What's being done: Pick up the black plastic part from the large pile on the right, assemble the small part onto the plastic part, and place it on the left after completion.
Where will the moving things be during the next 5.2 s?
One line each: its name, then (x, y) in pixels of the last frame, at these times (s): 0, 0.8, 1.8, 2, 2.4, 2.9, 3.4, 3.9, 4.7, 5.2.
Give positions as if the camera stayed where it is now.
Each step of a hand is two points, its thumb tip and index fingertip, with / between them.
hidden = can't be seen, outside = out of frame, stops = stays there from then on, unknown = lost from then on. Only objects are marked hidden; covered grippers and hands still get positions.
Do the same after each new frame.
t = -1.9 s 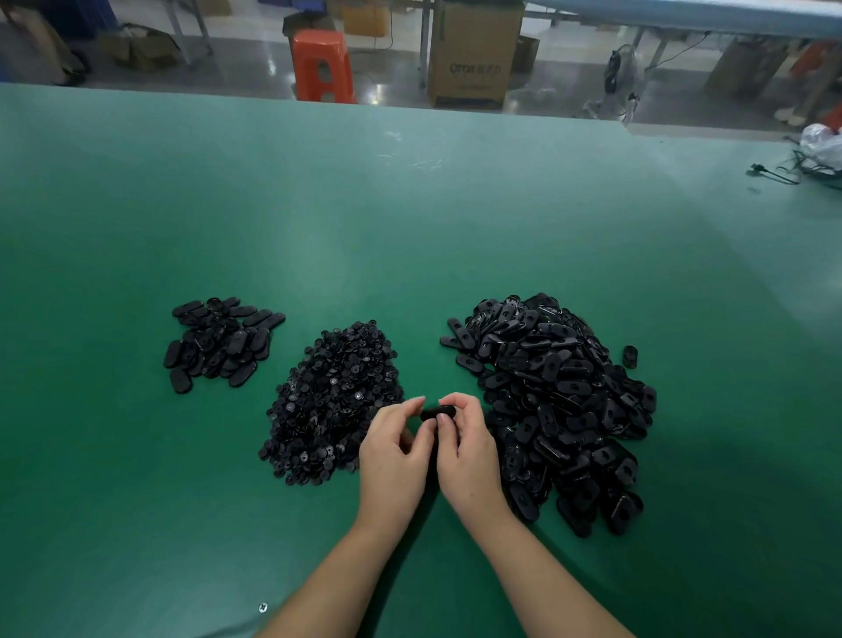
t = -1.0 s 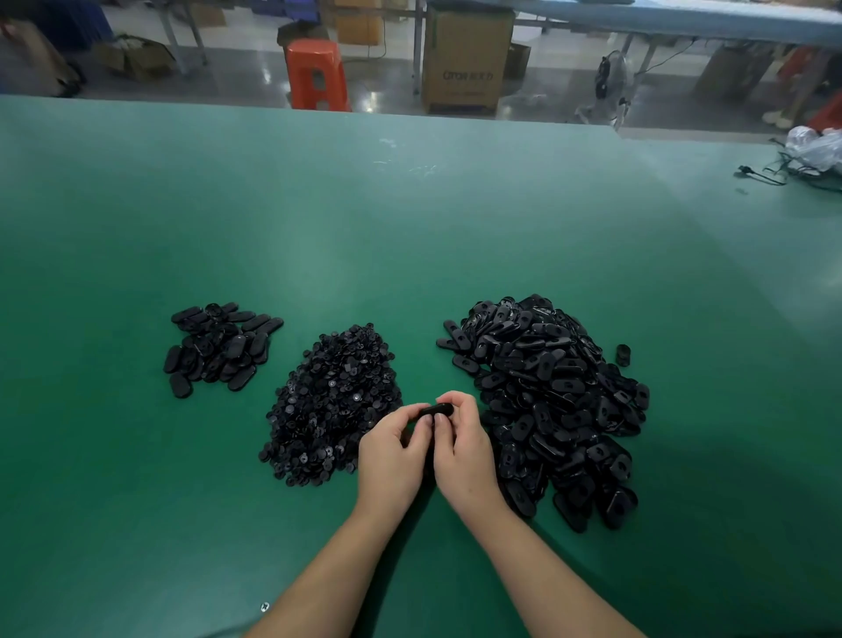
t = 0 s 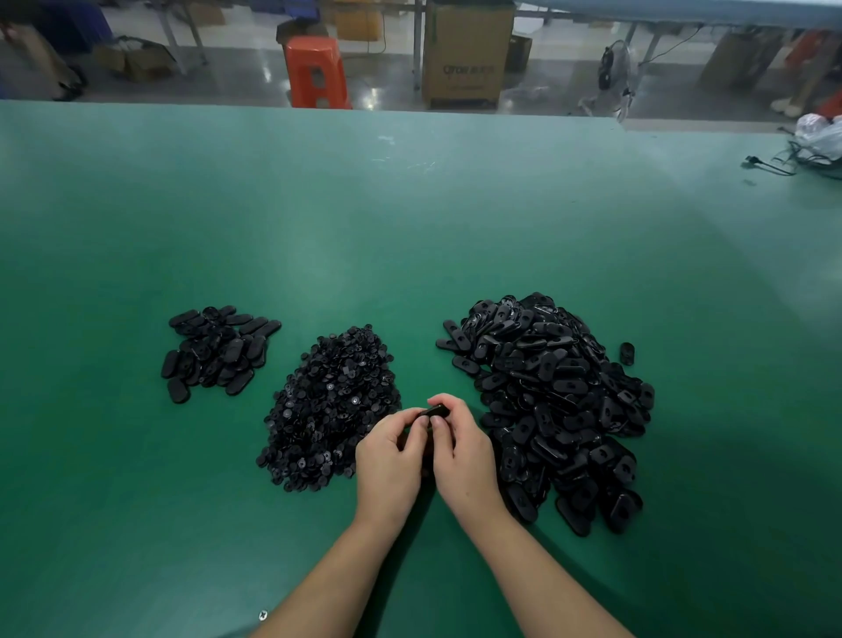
black oval plastic part: (433, 413) (434, 410) (434, 412) (429, 412) (306, 333) (230, 353) stops
black oval plastic part: (466, 366) (466, 366) (466, 366) (466, 366) (466, 366) (466, 366) (456, 361) (447, 356) (428, 401) (430, 408)
left hand: (419, 421)/(428, 409) (423, 420)/(428, 409) (420, 424)/(432, 412) (424, 422)/(431, 411) (295, 342)/(303, 337) (289, 345)/(294, 335) (466, 364)/(477, 347) (442, 367)/(439, 353) (411, 393)/(425, 382) (339, 378)/(318, 369)
right hand: (438, 420)/(427, 407) (439, 420)/(427, 408) (435, 421)/(426, 414) (441, 415)/(426, 404) (435, 415)/(419, 407) (421, 418)/(411, 413) (424, 424)/(416, 418) (433, 416)/(422, 417) (428, 411)/(432, 394) (427, 409)/(429, 402)

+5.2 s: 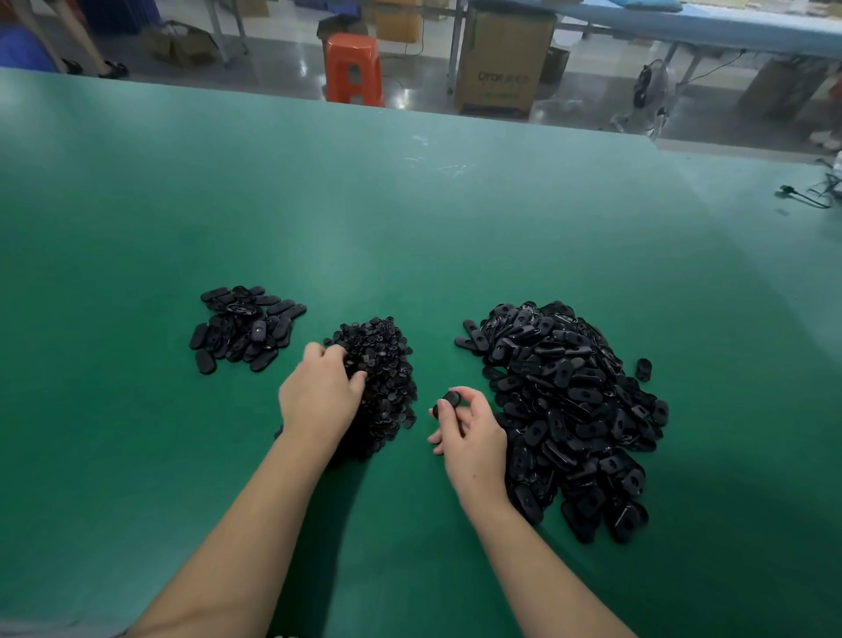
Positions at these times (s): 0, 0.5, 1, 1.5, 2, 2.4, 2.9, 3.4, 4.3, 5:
small black round insert: hidden hidden hidden (410, 369) (415, 380) (423, 380) (434, 398) hidden hidden hidden
left hand: (360, 365)/(339, 355) (340, 359)/(343, 363) (334, 361)/(340, 363) (406, 374)/(409, 371) (407, 381)/(411, 378) (415, 384)/(421, 379) (430, 405)/(433, 405) (430, 401)/(433, 402) (439, 401)/(439, 397) (432, 404)/(438, 402)
right hand: (442, 403)/(445, 397) (448, 402)/(445, 397) (450, 401)/(449, 402) (458, 401)/(452, 402) (459, 401)/(451, 403) (458, 400)/(452, 401) (457, 403)/(452, 404) (457, 405)/(450, 400) stops

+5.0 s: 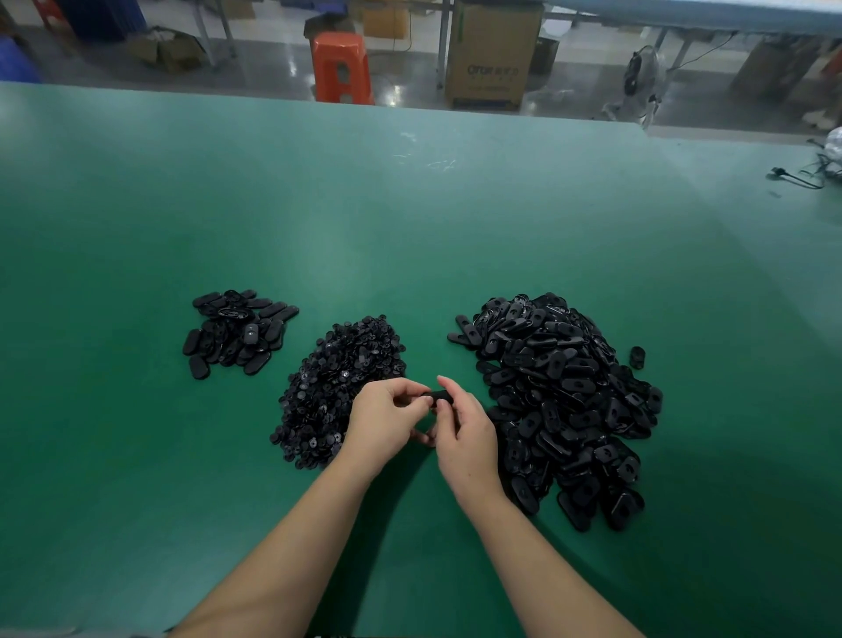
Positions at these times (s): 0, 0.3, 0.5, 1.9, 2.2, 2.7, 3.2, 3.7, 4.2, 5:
right hand: (445, 403)/(441, 379) (445, 401)/(442, 379) (446, 401)/(440, 385) (446, 402)/(438, 390) (453, 399)/(446, 376) (447, 404)/(439, 387) (441, 403)/(436, 396) stops

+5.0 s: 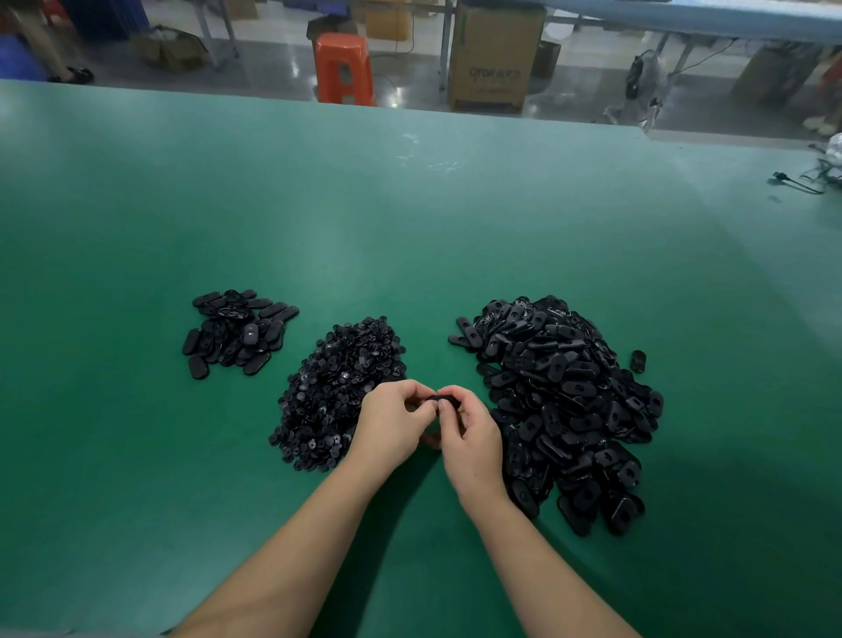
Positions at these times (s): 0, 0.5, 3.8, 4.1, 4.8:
black oval plastic part: (445, 400) (446, 402) (245, 315) stops
black oval plastic part: hidden hidden (444, 376) (436, 401) (437, 404)
left hand: (432, 402)/(440, 405) (431, 404)/(441, 404) (432, 376)/(445, 373) (420, 396)/(433, 388) (364, 376)/(353, 364)

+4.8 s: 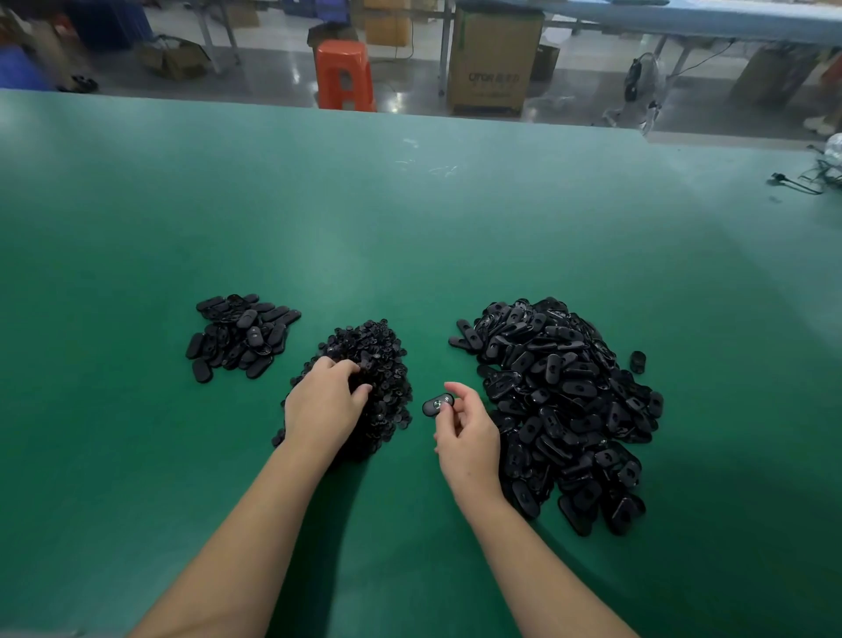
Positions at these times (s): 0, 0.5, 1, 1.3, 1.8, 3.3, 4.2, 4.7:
small black round insert: hidden hidden (362, 376) (361, 376) (362, 378) (429, 398) hidden hidden
left hand: (365, 378)/(354, 367) (349, 370)/(354, 367) (352, 380)/(365, 374) (352, 381)/(365, 376) (353, 383)/(366, 378) (420, 398)/(427, 400) (436, 400)/(435, 396) (430, 401)/(438, 398)

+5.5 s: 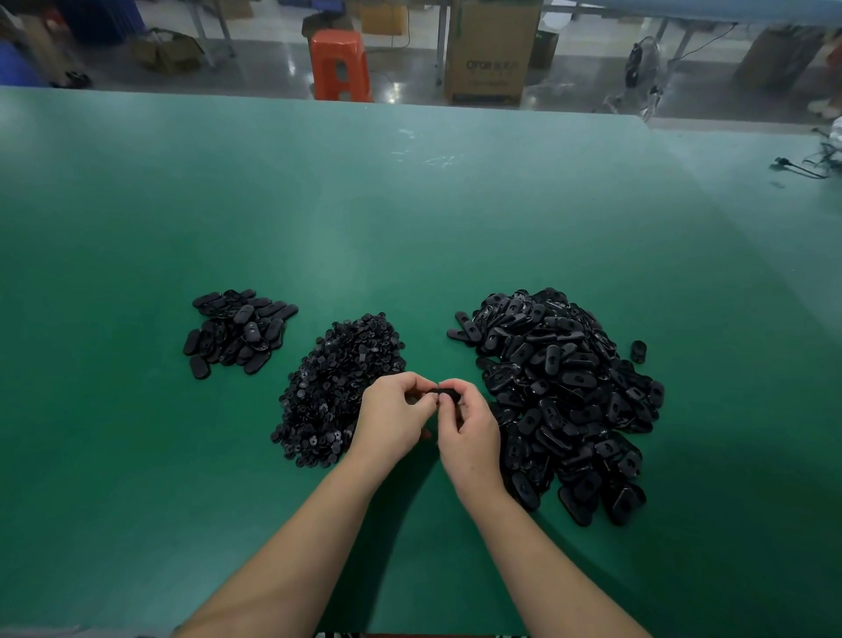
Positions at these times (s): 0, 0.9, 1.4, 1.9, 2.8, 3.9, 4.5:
black oval plastic part: (445, 393) (446, 395) (446, 395) (443, 397) (236, 333) stops
left hand: (432, 395)/(440, 397) (432, 395)/(440, 395) (430, 397)/(438, 399) (426, 395)/(437, 400) (229, 340)/(230, 338) (529, 417)/(512, 413) (429, 374)/(438, 364)

